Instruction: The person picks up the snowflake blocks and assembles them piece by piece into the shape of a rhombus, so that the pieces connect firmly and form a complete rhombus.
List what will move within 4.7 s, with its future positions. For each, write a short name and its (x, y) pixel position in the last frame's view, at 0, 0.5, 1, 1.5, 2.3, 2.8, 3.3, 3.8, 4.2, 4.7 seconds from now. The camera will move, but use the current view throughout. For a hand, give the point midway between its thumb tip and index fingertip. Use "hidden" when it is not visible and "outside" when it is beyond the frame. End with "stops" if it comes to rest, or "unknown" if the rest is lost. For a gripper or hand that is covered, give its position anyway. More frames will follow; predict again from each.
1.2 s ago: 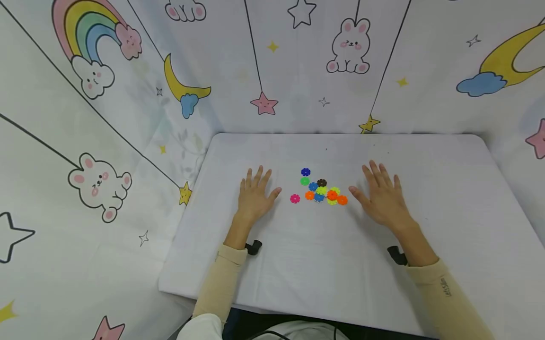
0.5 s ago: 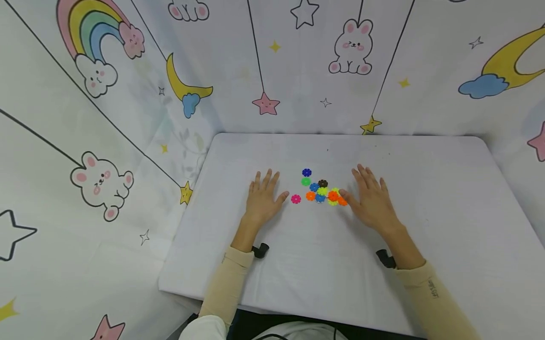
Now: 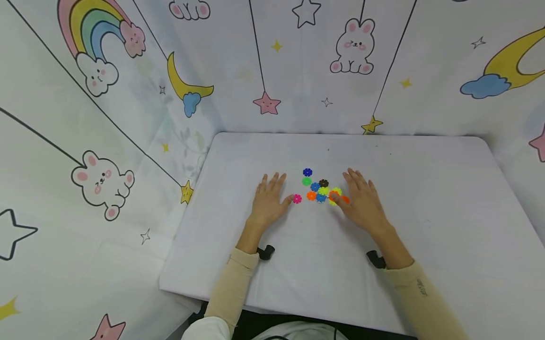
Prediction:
pink snowflake block: (296, 199) (296, 199) (296, 199) (297, 198) (297, 198) (297, 194) (297, 187) (299, 184) stops
yellow snowflake block: (324, 191) (324, 191) (324, 191) (323, 190) (322, 189) (322, 189) (317, 180) stops
left hand: (290, 185) (295, 191) (296, 197) (298, 197) (297, 196) (297, 191) (298, 183) (301, 180) stops
right hand: (341, 186) (333, 189) (329, 191) (325, 189) (324, 190) (323, 189) (320, 182) (321, 181) (319, 183) (318, 184)

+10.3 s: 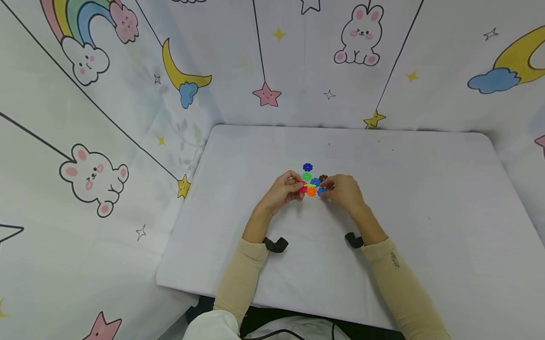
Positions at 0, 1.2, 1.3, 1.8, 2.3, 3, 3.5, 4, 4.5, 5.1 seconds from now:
light blue snowflake block: (322, 191) (322, 186) (322, 184) (324, 179) (321, 179) (316, 183) stops
right hand: (323, 192) (326, 189) (326, 187) (326, 183) (324, 181) (320, 184) stops

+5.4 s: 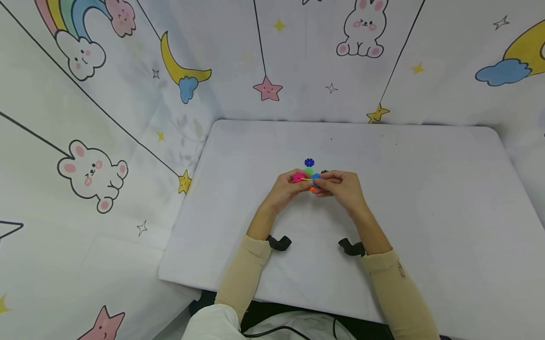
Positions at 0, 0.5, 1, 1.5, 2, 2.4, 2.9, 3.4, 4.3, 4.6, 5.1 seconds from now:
white snowflake block: (322, 190) (322, 190) (322, 190) (322, 188) (322, 187) (323, 185) (322, 179) (323, 179) (319, 179) stops
right hand: (318, 180) (325, 179) (327, 186) (323, 188) (324, 190) (327, 189) (328, 183) (330, 182) (325, 183) stops

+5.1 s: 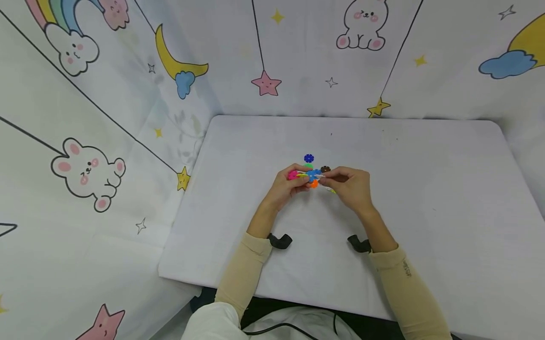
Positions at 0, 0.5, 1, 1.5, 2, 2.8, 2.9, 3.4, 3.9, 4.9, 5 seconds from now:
pink snowflake block: (292, 175) (292, 175) (287, 172) (288, 172) (288, 172) (287, 175) (286, 175) (287, 186) stops
white snowflake block: (318, 176) (317, 177) (314, 175) (314, 175) (314, 175) (312, 171) stops
white snowflake block: hidden hidden hidden hidden (329, 184) (331, 181) (332, 178) (331, 173) (325, 171) (319, 173) (319, 173)
right hand: (325, 179) (323, 180) (322, 179) (326, 179) (330, 183) (336, 181) (336, 179) (334, 172) (329, 169) (324, 171) (324, 171)

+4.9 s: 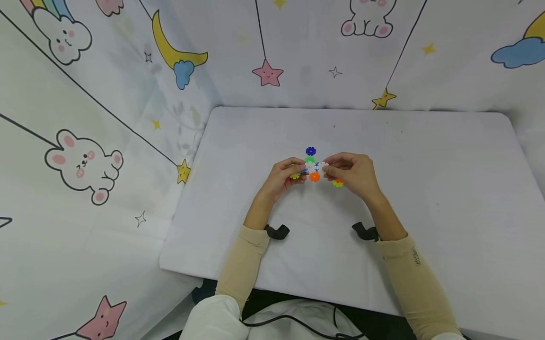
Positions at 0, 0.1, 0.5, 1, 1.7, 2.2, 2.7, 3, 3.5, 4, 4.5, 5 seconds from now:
pink snowflake block: (288, 182) (288, 182) (288, 182) (290, 185) (295, 191) (295, 196) (287, 191) (285, 193) (286, 191) (289, 192) stops
yellow snowflake block: (295, 177) (296, 177) (297, 177) (300, 179) (300, 183) (300, 188) (296, 186) stops
white snowflake block: (322, 167) (322, 167) (321, 168) (321, 165) (318, 169) (318, 171) (315, 173) stops
right hand: (327, 165) (327, 165) (326, 169) (326, 167) (323, 170) (324, 174) (321, 177) (318, 178) (326, 172) (340, 174) (348, 178) (350, 181)

